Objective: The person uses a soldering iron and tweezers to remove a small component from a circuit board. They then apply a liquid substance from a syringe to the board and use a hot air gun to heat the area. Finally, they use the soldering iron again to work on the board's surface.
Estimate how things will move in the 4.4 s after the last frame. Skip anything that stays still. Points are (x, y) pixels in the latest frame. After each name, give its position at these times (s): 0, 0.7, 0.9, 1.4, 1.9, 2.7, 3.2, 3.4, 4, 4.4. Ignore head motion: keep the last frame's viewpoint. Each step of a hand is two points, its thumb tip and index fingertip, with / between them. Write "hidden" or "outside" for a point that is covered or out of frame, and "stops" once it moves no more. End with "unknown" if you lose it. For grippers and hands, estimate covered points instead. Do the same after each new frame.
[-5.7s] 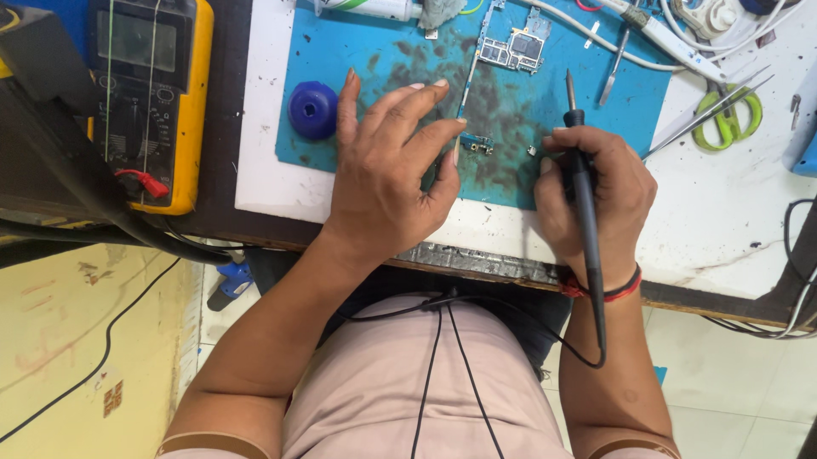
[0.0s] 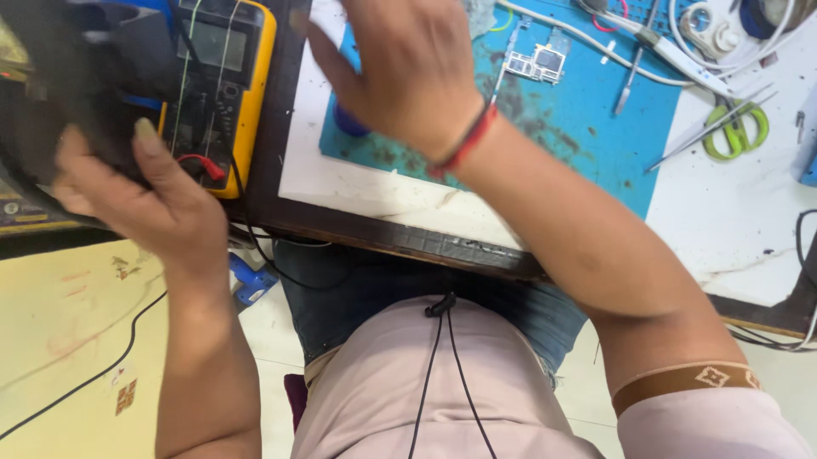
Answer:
black and yellow hot air gun: (70, 89) (477, 178) (401, 226) (311, 233) (347, 215) (403, 85) (480, 48) (464, 61) (455, 60) (452, 58)
metal tweezers: (710, 128) (710, 128) (710, 128) (710, 128) (710, 128) (755, 158) (646, 183) (638, 183) (627, 183) (627, 184)
left hand: (152, 138)/(101, 122) (440, 362)/(433, 331) (371, 317)/(317, 218) (266, 295)/(235, 246) (312, 269)/(280, 223) (473, 67)/(434, 81) outside/(488, 12) outside/(479, 14) outside/(468, 32) outside/(458, 37)
right hand: (324, 67)/(324, 24) (451, 193)/(446, 166) (402, 260)/(389, 228) (521, 169)/(521, 149) (519, 162)/(508, 147) (715, 159)/(728, 150) (586, 183)/(600, 166) (578, 179)/(593, 162) (572, 180)/(586, 161) (572, 180)/(587, 163)

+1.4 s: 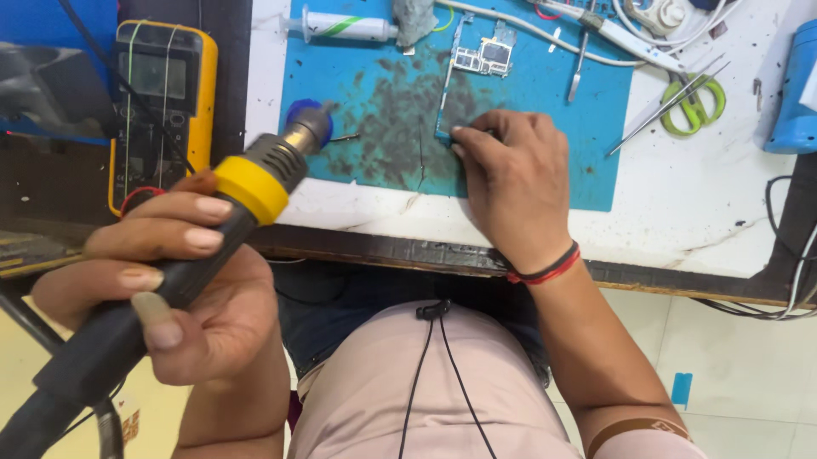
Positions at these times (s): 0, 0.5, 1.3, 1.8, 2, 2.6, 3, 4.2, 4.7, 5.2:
black and yellow hot air gun: (211, 242) (253, 220) (299, 84) (376, 37) (369, 52) (361, 53) (358, 50) (350, 42) stops
metal tweezers: (669, 106) (669, 106) (698, 114) (599, 153) (591, 154) (580, 155) (580, 156) (533, 142) stops
small silver connector component: (490, 152) (490, 152) (490, 152) (490, 152) (490, 152) (490, 152) (490, 152) (446, 139) (443, 136) (442, 132)
left hand: (157, 307)/(132, 262) (209, 278)/(184, 236) (368, 57)/(335, 77) outside outside/(378, 2) outside/(372, 22) outside/(363, 28) outside/(347, 28) outside/(349, 29) outside/(349, 30)
right hand: (462, 153)/(458, 134) (461, 147)/(445, 133) (658, 119)/(669, 109) (539, 160)/(551, 140) (530, 157)/(544, 137) (525, 159)/(537, 137) (525, 158)/(538, 139) (477, 146)/(488, 129) stops

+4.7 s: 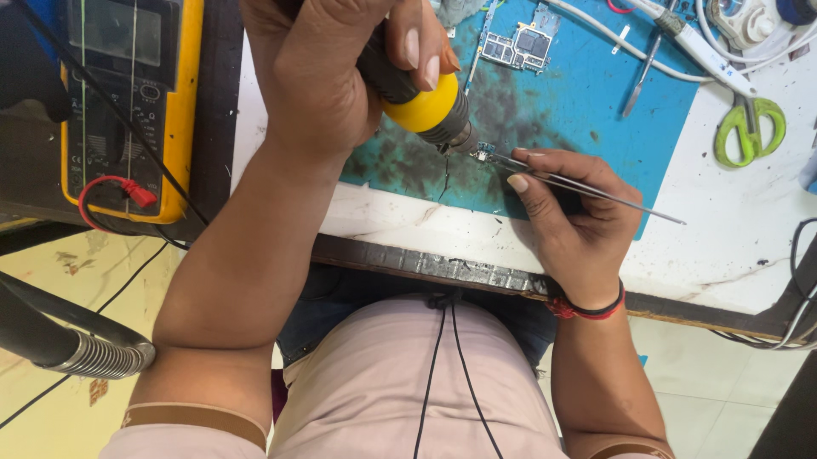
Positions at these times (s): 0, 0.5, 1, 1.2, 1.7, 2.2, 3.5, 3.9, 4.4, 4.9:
black and yellow hot air gun: (393, 74) (390, 75) (390, 74) (389, 73) (393, 82) (477, 94) (495, 89) stops
metal tweezers: (587, 189) (586, 192) (586, 192) (585, 192) (587, 213) (546, 228) (540, 235) stops
left hand: outside/(397, 46) outside/(397, 48) outside/(389, 41) outside/(389, 42) outside/(395, 53) (535, 4)/(510, 56) outside/(561, 35) outside/(561, 42) outside/(574, 44) (580, 2)/(575, 39)
right hand: (517, 179)/(536, 160) (519, 179)/(536, 162) (517, 181)/(538, 160) (517, 181)/(538, 160) (532, 188)/(553, 177) (521, 206)/(535, 196) (509, 207)/(519, 196) stops

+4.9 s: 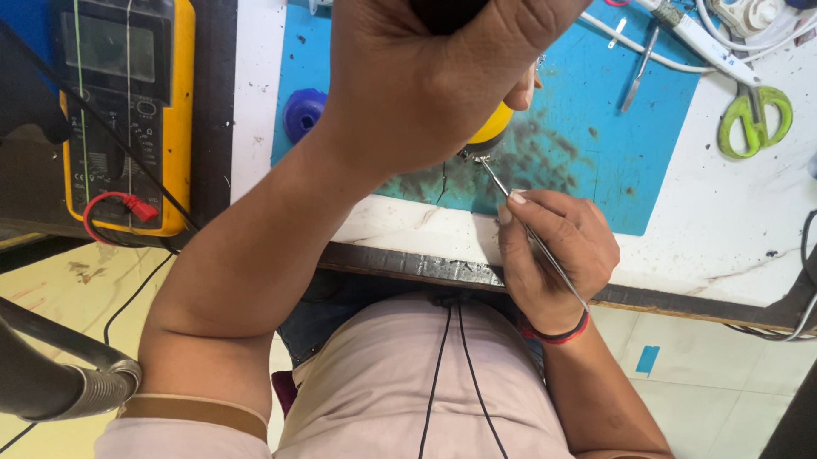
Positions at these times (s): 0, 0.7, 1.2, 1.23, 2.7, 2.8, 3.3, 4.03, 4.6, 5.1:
black and yellow hot air gun: (480, 99) (499, 112) (497, 110) (496, 110) (484, 106) (484, 106) (488, 103) (499, 111) (51, 241) outside
left hand: (557, 5)/(557, 41) (576, 28)/(587, 51) (567, 27)/(578, 42) (567, 28)/(577, 41) outside/(556, 55) outside/(560, 51) outside/(560, 53) (571, 7)/(566, 51) outside outside/(9, 179)

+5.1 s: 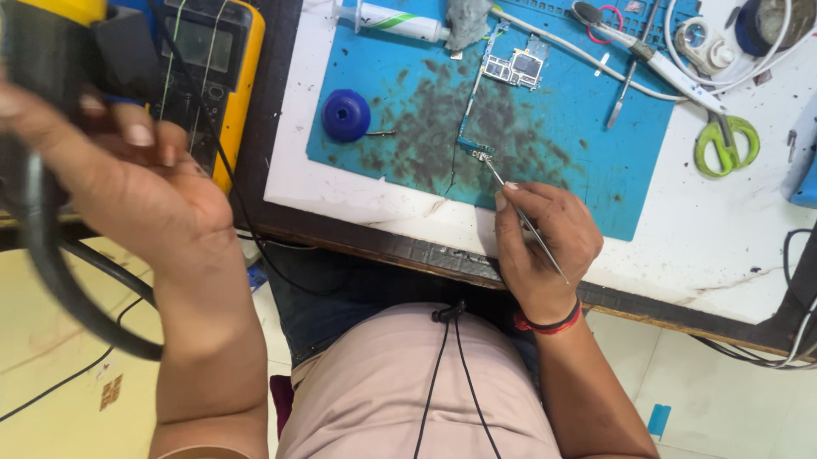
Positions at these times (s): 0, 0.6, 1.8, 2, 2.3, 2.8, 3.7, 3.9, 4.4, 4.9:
black and yellow hot air gun: (45, 77) (99, 115) stops
metal tweezers: (526, 219) (530, 217) (529, 245) (530, 245) (538, 230) (559, 109) (601, 179) (739, 88) (736, 96) (774, 127)
L-shaped phone circuit board: (502, 77) (502, 77) (502, 77) (502, 77) (502, 77) (504, 89) (527, 156) stops
small silver connector component: (481, 156) (484, 151) (459, 166) stops
white folding magnifier loupe: (705, 47) (705, 47) (705, 47) (705, 47) (705, 47) (705, 47) (705, 47) (705, 47) (710, 61) (765, 62)
left hand: (33, 147)/(94, 129) (211, 165)/(250, 173) (448, 197)/(438, 178) (446, 196)/(439, 177) (444, 192)/(438, 173) (447, 208)/(447, 187) (447, 217)/(443, 198) (443, 215)/(441, 195) (445, 211)/(443, 193) (445, 219)/(439, 196)
right hand: (505, 197)/(511, 190) (506, 192)/(513, 185) (498, 227)/(511, 212) (498, 229)/(512, 214) (515, 220)/(527, 201) (536, 123)/(535, 73) (568, 165)/(595, 149) (707, 104)/(717, 78) (717, 95)/(734, 74) (740, 99)/(764, 82)

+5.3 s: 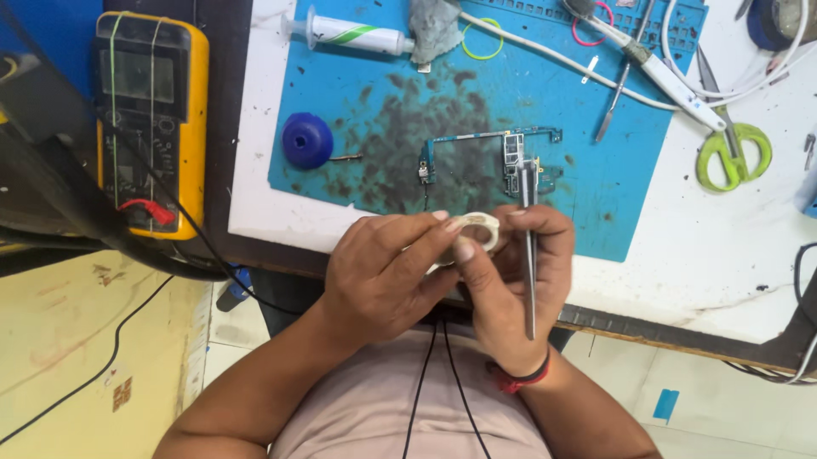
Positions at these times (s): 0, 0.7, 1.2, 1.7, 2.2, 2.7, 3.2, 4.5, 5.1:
metal tweezers: (529, 249) (474, 219) (478, 222) (477, 221) (479, 220) (501, 223) (529, 221) outside outside
white folding magnifier loupe: (465, 240) (407, 196) (408, 196) (407, 195) (409, 191) (382, 171) (317, 101) (303, 99) (303, 99)
left hand: (459, 266)/(450, 219) (416, 210)/(398, 160) (416, 210)/(396, 161) (417, 212)/(396, 161) (418, 210)/(397, 158) (391, 186)/(365, 136) (373, 155)/(334, 105) (392, 177)/(378, 149) (393, 179)/(379, 152)
right hand: (466, 246)/(511, 213) (443, 219)/(447, 198) (445, 222)/(449, 199) (444, 223)/(447, 200) (447, 227)/(448, 198) (457, 216)/(470, 191) (513, 242)/(546, 172) outside outside

